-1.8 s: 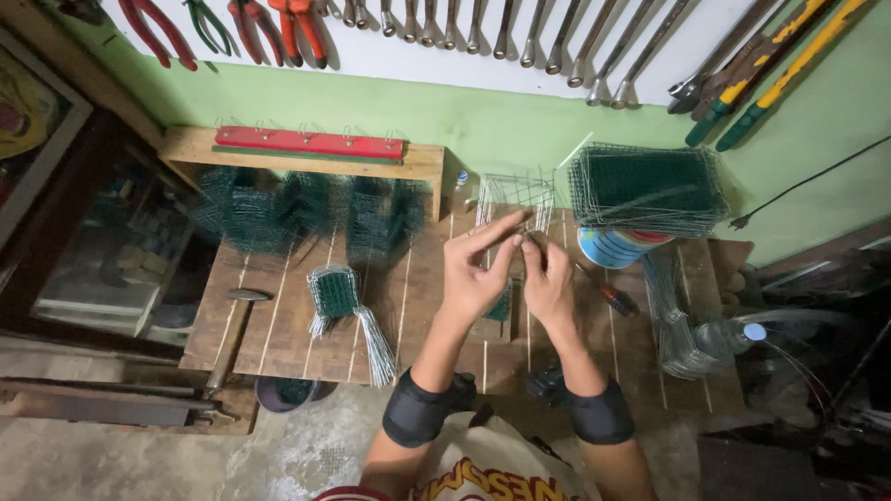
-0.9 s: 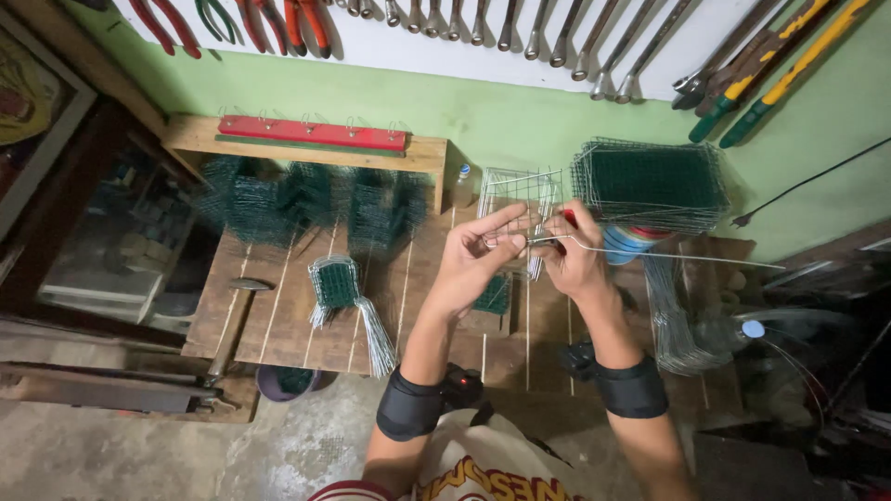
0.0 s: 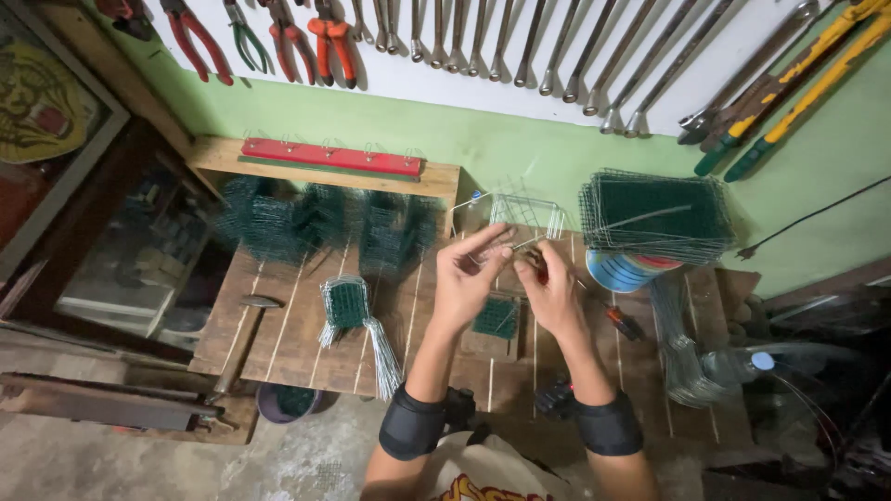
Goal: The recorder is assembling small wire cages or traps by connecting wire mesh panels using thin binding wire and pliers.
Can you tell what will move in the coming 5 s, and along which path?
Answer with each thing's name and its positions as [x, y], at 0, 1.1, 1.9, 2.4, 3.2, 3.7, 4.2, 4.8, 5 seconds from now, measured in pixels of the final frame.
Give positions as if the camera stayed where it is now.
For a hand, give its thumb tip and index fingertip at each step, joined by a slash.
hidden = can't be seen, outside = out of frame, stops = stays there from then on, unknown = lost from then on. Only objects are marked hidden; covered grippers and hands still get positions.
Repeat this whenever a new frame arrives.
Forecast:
small wire mesh panel: [512, 213] [496, 224] [486, 212] [474, 221] [507, 223] [491, 209] [509, 210] [511, 215] [516, 229]
bent wire frame with long tail: [504, 223] [503, 224] [488, 216] [479, 223] [491, 224] [488, 209] [507, 211] [507, 220] [511, 233]
small red-handled pliers: [536, 260] [551, 220] [521, 251] [503, 259] [527, 259] [511, 261] hidden hidden hidden
left hand: [508, 253]/[505, 225] [466, 255]/[467, 228] [451, 258]/[448, 222] [439, 263]/[433, 227] [432, 255]/[421, 213] [468, 247]/[469, 220] [487, 248]/[487, 220] [493, 250]/[495, 229] [494, 257]/[509, 240]
right hand: [517, 259]/[530, 258] [527, 215]/[522, 221] [500, 234]/[497, 253] [481, 243]/[478, 259] [508, 244]/[505, 255] [497, 256]/[493, 258] [506, 260]/[498, 267] [513, 256]/[507, 275] [519, 257]/[511, 285]

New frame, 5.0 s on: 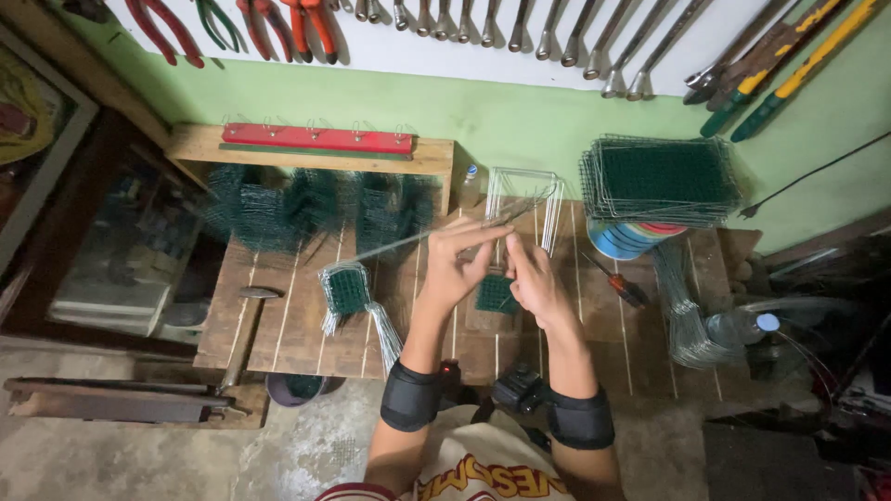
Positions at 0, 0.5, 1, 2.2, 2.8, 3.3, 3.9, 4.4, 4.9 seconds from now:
small wire mesh panel: [512, 209] [521, 199] [524, 204] [528, 193] [522, 195] [519, 201] [528, 189] [543, 196] [568, 186]
bent wire frame with long tail: [507, 213] [523, 196] [531, 205] [529, 194] [531, 195] [526, 201] [530, 190] [543, 197] [576, 190]
small red-handled pliers: hidden [540, 244] [550, 226] [538, 244] [553, 226] [541, 237] [541, 245] [572, 241] [588, 244]
left hand: [490, 241]/[505, 223] [504, 242]/[502, 208] [507, 251]/[512, 217] [509, 242]/[507, 210] [505, 243]/[507, 204] [503, 247]/[506, 209] [513, 241]/[510, 212] [518, 245]/[510, 202] [523, 238]/[526, 210]
right hand: [516, 237]/[510, 266] [515, 241]/[526, 228] [518, 248]/[537, 220] [517, 240]/[518, 239] [520, 246]/[535, 223] [512, 251]/[534, 227] [519, 238]/[526, 234] [563, 238]/[554, 235] [587, 216]/[578, 227]

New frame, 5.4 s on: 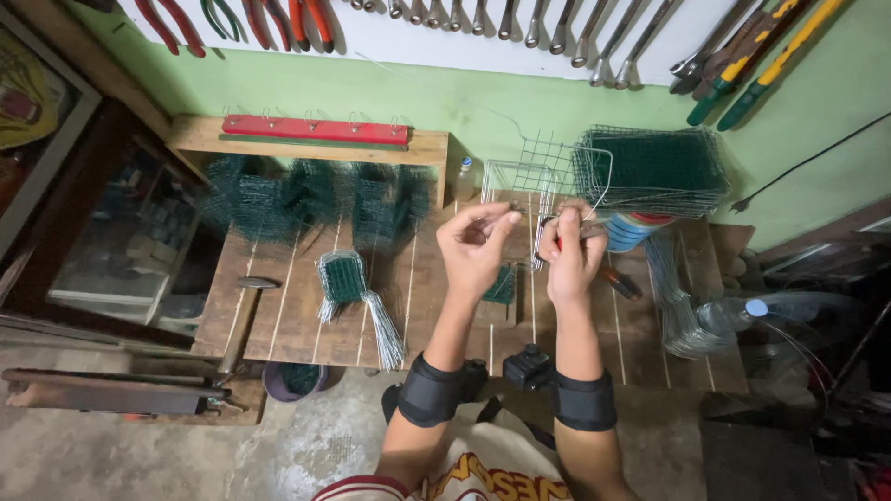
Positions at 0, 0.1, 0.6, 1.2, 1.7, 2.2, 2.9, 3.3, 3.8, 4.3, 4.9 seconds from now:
small wire mesh panel: [554, 173] [549, 173] [545, 177] [548, 179] [533, 185] [534, 186] [531, 189] [523, 185] [524, 185] [521, 193] [528, 191]
bent wire frame with long tail: [565, 181] [562, 181] [560, 186] [558, 186] [537, 186] [543, 189] [533, 192] stops
small red-handled pliers: [574, 234] [574, 234] [571, 237] [569, 237] [552, 247] [559, 244] [552, 238] [547, 242] [550, 238] [550, 244] [558, 242]
left hand: [512, 218]/[506, 208] [511, 216]/[500, 207] [507, 211]/[482, 208] [510, 226]/[501, 201] [500, 216]/[488, 211] [505, 231]/[498, 204] [519, 234]/[518, 202] [516, 234]/[514, 199] [519, 234]/[516, 199] [508, 226]/[508, 201] [521, 231]/[523, 205]
right hand: [571, 210]/[559, 212] [569, 211]/[558, 215] [560, 215]/[555, 221] [563, 213]/[553, 217] [539, 226]/[530, 229] [548, 224]/[539, 229] [541, 220]/[536, 230] [536, 219]/[527, 226] [536, 221]/[524, 232] [525, 240]/[523, 226] [532, 235]/[535, 228]

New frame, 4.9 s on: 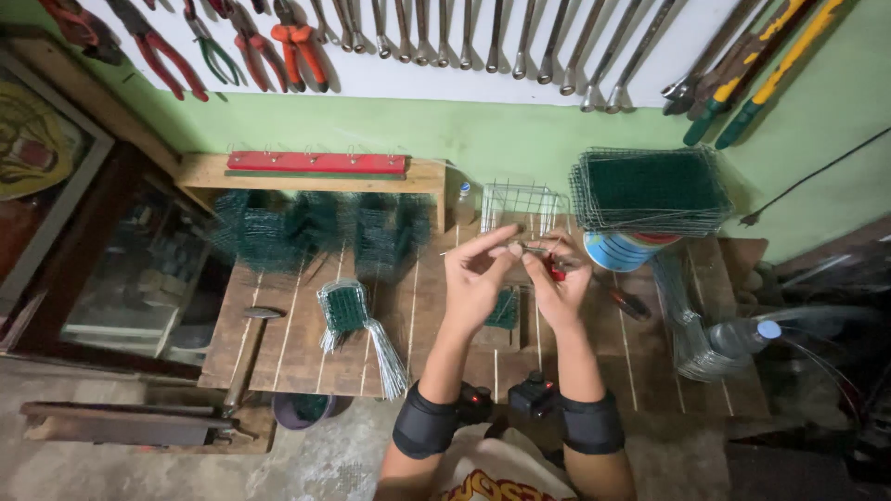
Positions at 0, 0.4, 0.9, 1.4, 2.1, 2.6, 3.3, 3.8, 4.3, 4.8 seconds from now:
small wire mesh panel: [521, 214] [519, 217] [514, 217] [514, 225] [492, 246] [482, 222] [468, 229] [463, 235] [469, 241] [472, 244]
bent wire frame with long tail: [521, 218] [519, 220] [514, 221] [514, 228] [498, 251] [472, 221] [462, 229] [458, 235] [455, 242] [459, 244]
small red-handled pliers: [553, 264] [556, 266] [548, 258] [566, 258] [539, 264] [520, 268] [510, 283] [506, 289] [500, 300] [504, 303]
left hand: [514, 255]/[515, 229] [516, 255]/[519, 235] [511, 252]/[513, 237] [495, 250]/[498, 233] [441, 262]/[450, 238] [437, 256]/[425, 224] [433, 269]/[430, 241] [432, 277]/[422, 242] [433, 277]/[420, 254] [439, 283]/[430, 253]
right hand: [527, 257]/[530, 250] [528, 255]/[533, 251] [522, 248]/[524, 243] [568, 234]/[550, 227] [511, 256]/[507, 268] [513, 241]/[508, 251] [507, 260]/[497, 265] [502, 267]/[495, 271] [493, 278]/[488, 282] [499, 281]/[492, 291]

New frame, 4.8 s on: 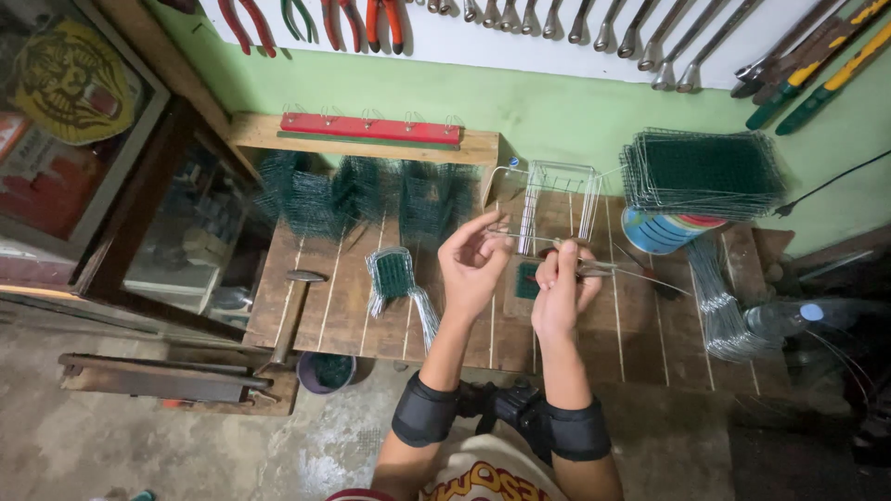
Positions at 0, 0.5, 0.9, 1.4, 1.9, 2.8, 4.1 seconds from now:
small wire mesh panel: [543, 207] [544, 208] [540, 214] [537, 213] [525, 216] [516, 221] [510, 220]
bent wire frame with long tail: [530, 206] [530, 208] [525, 213] [524, 212] [508, 214] [499, 217] [493, 216]
small red-handled pliers: [572, 266] [572, 266] [570, 271] [569, 271] [561, 271] [553, 277] [549, 274]
left hand: [506, 244]/[499, 214] [514, 250]/[509, 219] [509, 243]/[503, 221] [524, 264]/[519, 219] [514, 255]/[509, 216] [505, 248]/[500, 222] [510, 248]/[501, 216]
right hand: [569, 244]/[561, 254] [571, 246]/[559, 250] [562, 248]/[552, 256] [567, 247]/[558, 251] [552, 246]/[539, 254] [540, 252]/[533, 263] [535, 252]/[529, 263]

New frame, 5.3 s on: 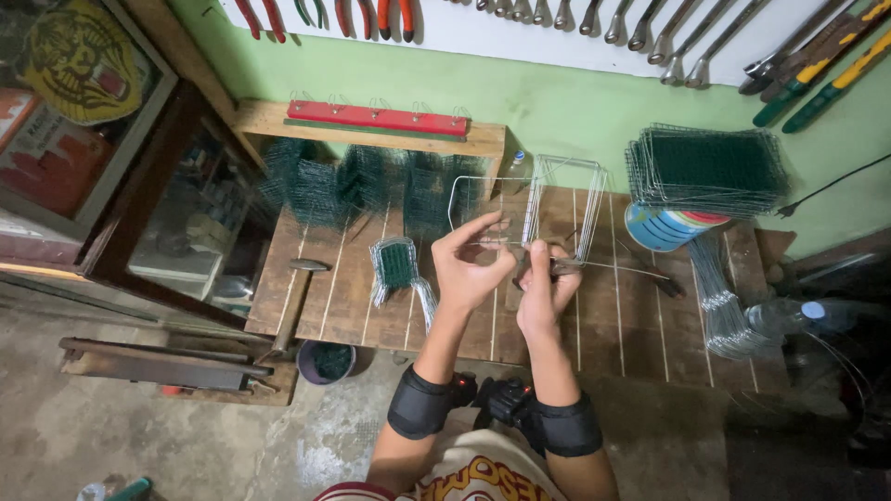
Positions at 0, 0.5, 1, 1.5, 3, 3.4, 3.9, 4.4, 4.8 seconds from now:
bent wire frame with long tail: [497, 213] [498, 214] [497, 216] [496, 214] [488, 214] [490, 215] [492, 212] [490, 209] [504, 193]
small red-handled pliers: [555, 267] [557, 268] [556, 269] [556, 267] [549, 267] [550, 266] [550, 263] [548, 260] [572, 252]
left hand: [508, 247]/[497, 212] [496, 248]/[498, 215] [505, 249]/[498, 218] [506, 250]/[499, 214] [506, 247]/[498, 213] [506, 246]/[499, 216] [511, 250]/[503, 206] [509, 243]/[500, 203] [497, 237]/[474, 190]
right hand: [540, 246]/[532, 255] [542, 246]/[535, 260] [541, 247]/[534, 260] [539, 246]/[531, 257] [531, 247]/[524, 258] [532, 246]/[529, 259] [533, 243]/[526, 255] [532, 240]/[527, 254] [555, 229]/[547, 240]

